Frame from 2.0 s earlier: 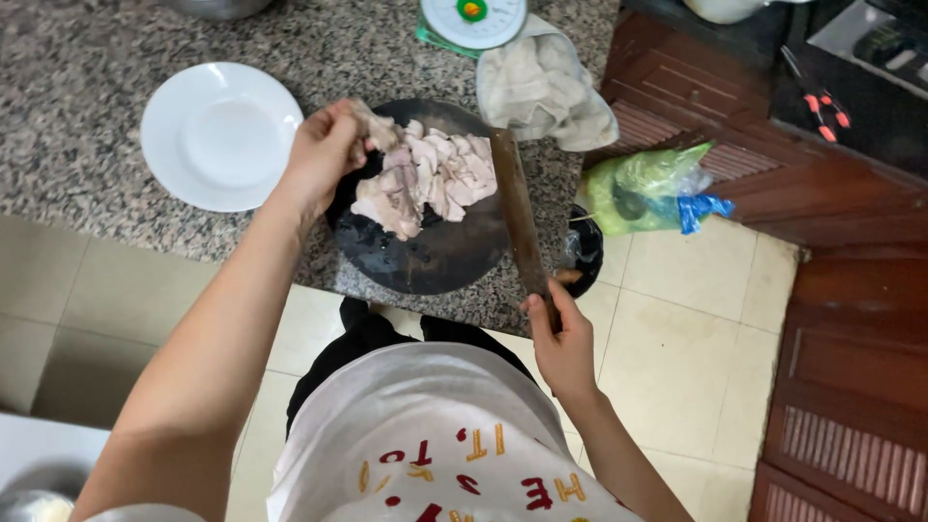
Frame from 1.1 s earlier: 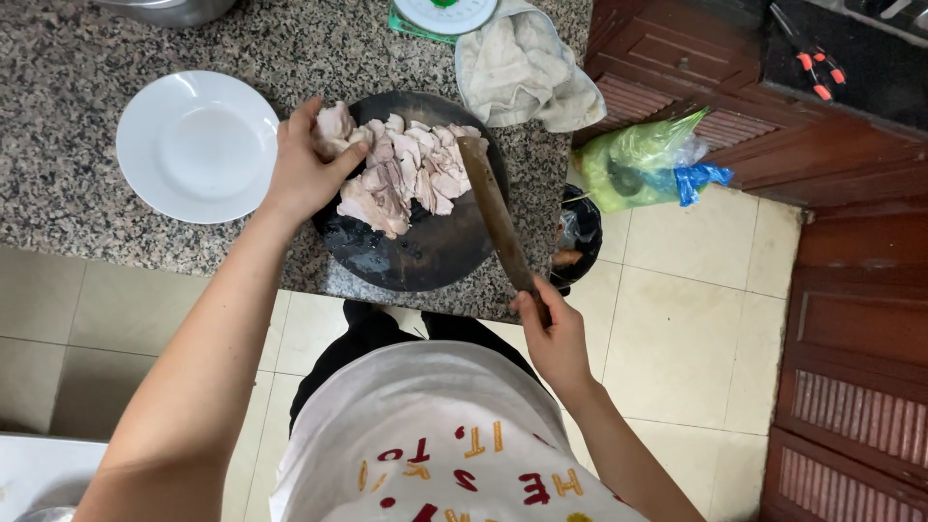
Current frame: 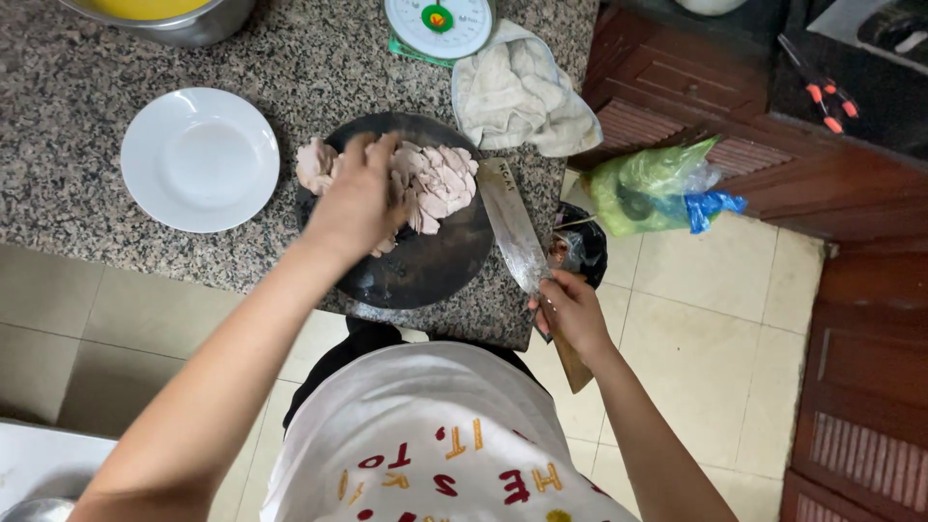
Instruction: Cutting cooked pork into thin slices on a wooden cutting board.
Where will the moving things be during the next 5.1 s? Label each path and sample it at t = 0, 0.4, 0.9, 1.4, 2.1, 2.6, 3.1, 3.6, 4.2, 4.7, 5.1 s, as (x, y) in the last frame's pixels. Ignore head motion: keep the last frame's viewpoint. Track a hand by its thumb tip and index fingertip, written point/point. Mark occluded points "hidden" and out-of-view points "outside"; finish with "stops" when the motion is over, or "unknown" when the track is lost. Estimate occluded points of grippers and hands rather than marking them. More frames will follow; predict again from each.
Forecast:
cleaver with wooden handle: (522, 249) (520, 235) (497, 239) (487, 240) (489, 227) (377, 243) (289, 237) (295, 245) (537, 246) (531, 265) (488, 237)
large bunch of pork slices: (432, 184) (446, 185) (436, 181) (440, 179) (439, 170) (316, 180) (225, 166) (195, 136) (206, 163) stops
small bunch of pork slices: hidden hidden hidden hidden hidden (475, 189) (475, 189) (475, 189) (475, 189) (464, 191) (438, 170)
left hand: (403, 205)/(390, 133) (411, 195)/(397, 130) (426, 231)/(405, 133) (418, 190)/(407, 137) (419, 173)/(413, 115) (294, 203)/(270, 103) (226, 223)/(204, 126) (250, 189)/(254, 175) (379, 166)/(387, 129) (470, 217)/(421, 152) (445, 203)/(416, 158)
right hand: (543, 282)/(534, 289) (541, 259)/(529, 260) (513, 249)/(499, 246) (501, 247)/(490, 250) (504, 236)/(491, 241) (393, 252)/(384, 257) (301, 244)/(300, 253) (326, 270)/(323, 284) (555, 297)/(542, 294) (562, 291)/(556, 304) (510, 250)/(503, 259)

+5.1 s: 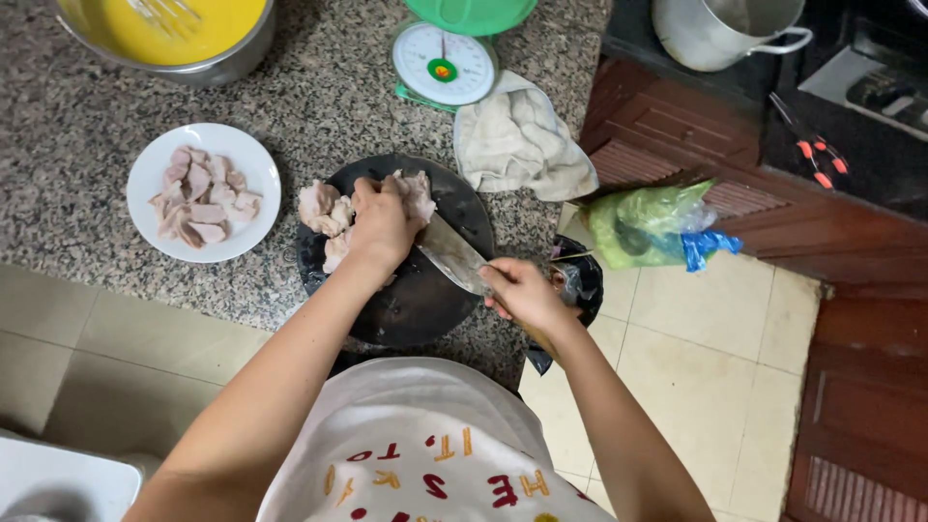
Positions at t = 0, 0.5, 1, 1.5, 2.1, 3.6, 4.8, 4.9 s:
cleaver with wooden handle: (461, 260) (411, 245) (348, 246) (450, 247) (423, 277) (418, 264) (407, 264) (419, 266)
small bunch of pork slices: (412, 196) (340, 160) (259, 181) (222, 197) stops
rounded chunk of cooked pork: (325, 207) (325, 207) (325, 207) (328, 194) (324, 182) (373, 206) (331, 185) (328, 186)
left hand: (420, 227)/(393, 184) (348, 200)/(309, 134) (279, 217)/(240, 176) (324, 205)/(301, 172) (302, 188)/(319, 177) (377, 232)/(373, 206) (343, 203)/(327, 182) (337, 204)/(324, 184)
right hand: (481, 272)/(476, 281) (436, 277)/(431, 272) (391, 284)/(396, 270) (479, 310)/(483, 294) (464, 333)/(464, 313) (435, 325)/(443, 305) (437, 326)/(437, 300) (443, 324)/(447, 300)

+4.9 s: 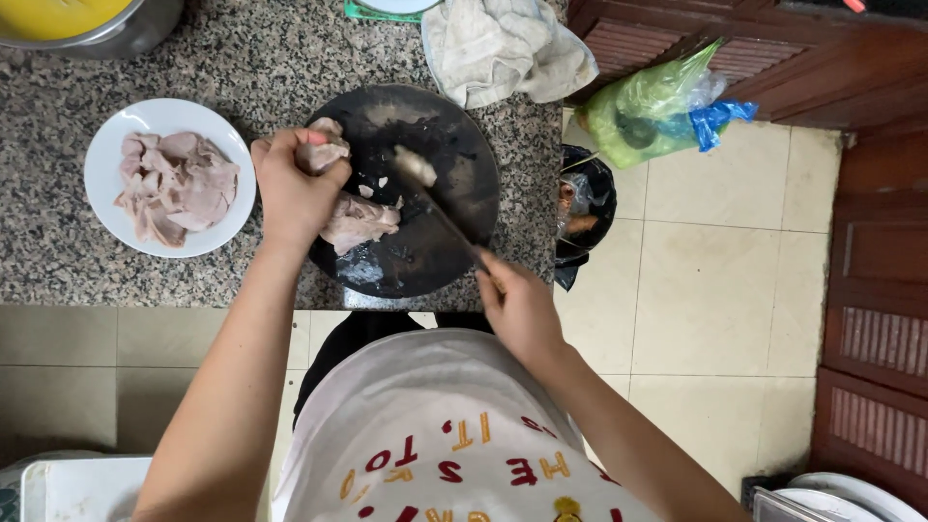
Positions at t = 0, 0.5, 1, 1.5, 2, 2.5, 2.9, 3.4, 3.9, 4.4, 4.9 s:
cleaver with wooden handle: (442, 218) (426, 221) (478, 209) (477, 201) (479, 208) (474, 216) (472, 207) (469, 203) (465, 203) (416, 153) (436, 187)
rounded chunk of cooked pork: (323, 145) (299, 158) (337, 149) (299, 142) (317, 147) stops
left hand: (339, 164)/(319, 144) (299, 163)/(291, 155) (369, 181)/(343, 141) (373, 150)/(365, 122) (408, 172)/(405, 154) (402, 189)/(408, 175) (401, 161)/(405, 148) (409, 156)/(396, 145) (404, 157)/(397, 147) (403, 158)/(403, 152) (405, 167)/(398, 162)
right hand: (481, 276)/(480, 249) (489, 260)/(475, 239) (516, 279)/(515, 250) (517, 266)/(514, 239) (518, 275)/(516, 252) (510, 280)/(511, 258) (509, 275)/(507, 251) (510, 273)/(510, 246) (515, 263)/(508, 237) (466, 211)/(454, 188) (478, 250)/(469, 220)

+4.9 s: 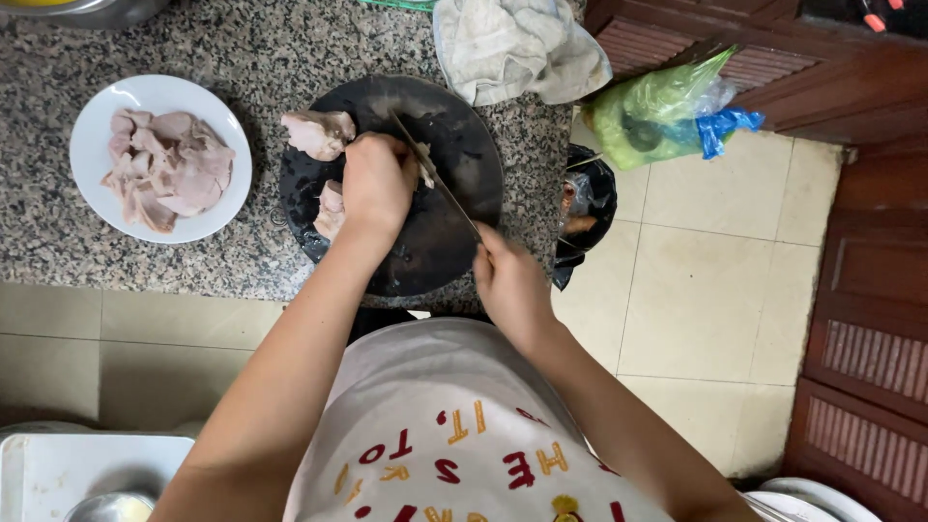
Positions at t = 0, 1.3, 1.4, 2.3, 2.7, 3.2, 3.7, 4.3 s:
cleaver with wooden handle: (441, 183) (453, 195) (461, 186) (419, 195) (390, 151) (397, 151) (382, 131) (450, 188)
rounded chunk of cooked pork: (318, 133) (326, 135) (325, 134) (380, 139) (380, 139) (378, 138) (373, 144) (375, 145)
small strip of cooked pork: (423, 165) (445, 146) stops
left hand: (409, 159)/(403, 153) (319, 156)/(318, 116) (320, 153)/(313, 119) (372, 167)/(381, 150) (379, 176)/(391, 152) (377, 173)/(375, 136) (377, 171)/(378, 142) (380, 154)/(374, 140)
right hand: (480, 250)/(472, 219) (492, 262)/(487, 235) (495, 260)/(494, 232) (466, 278)/(464, 237) (441, 233)/(438, 193) (441, 234)/(439, 192) (429, 216)/(425, 175) (480, 273)/(478, 231)

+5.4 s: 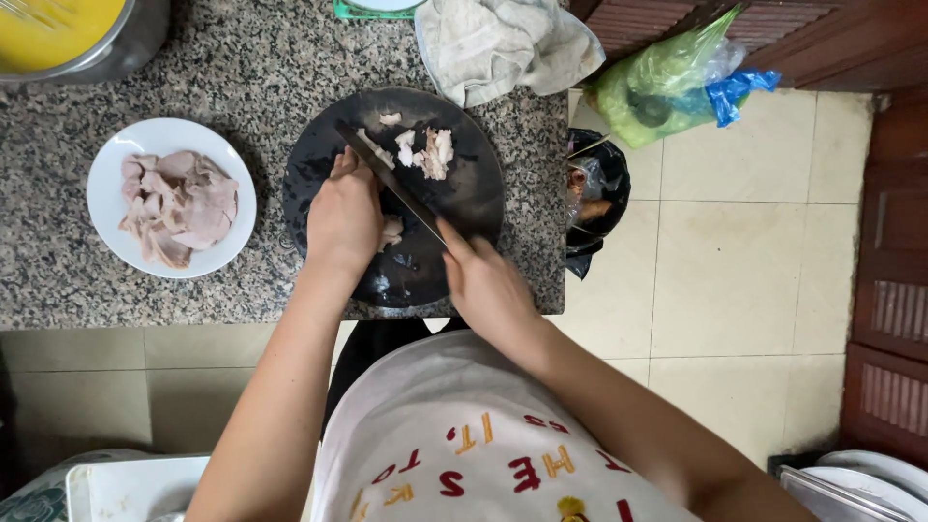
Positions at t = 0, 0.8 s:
left hand: (385, 217)/(376, 177) (381, 189)/(366, 153)

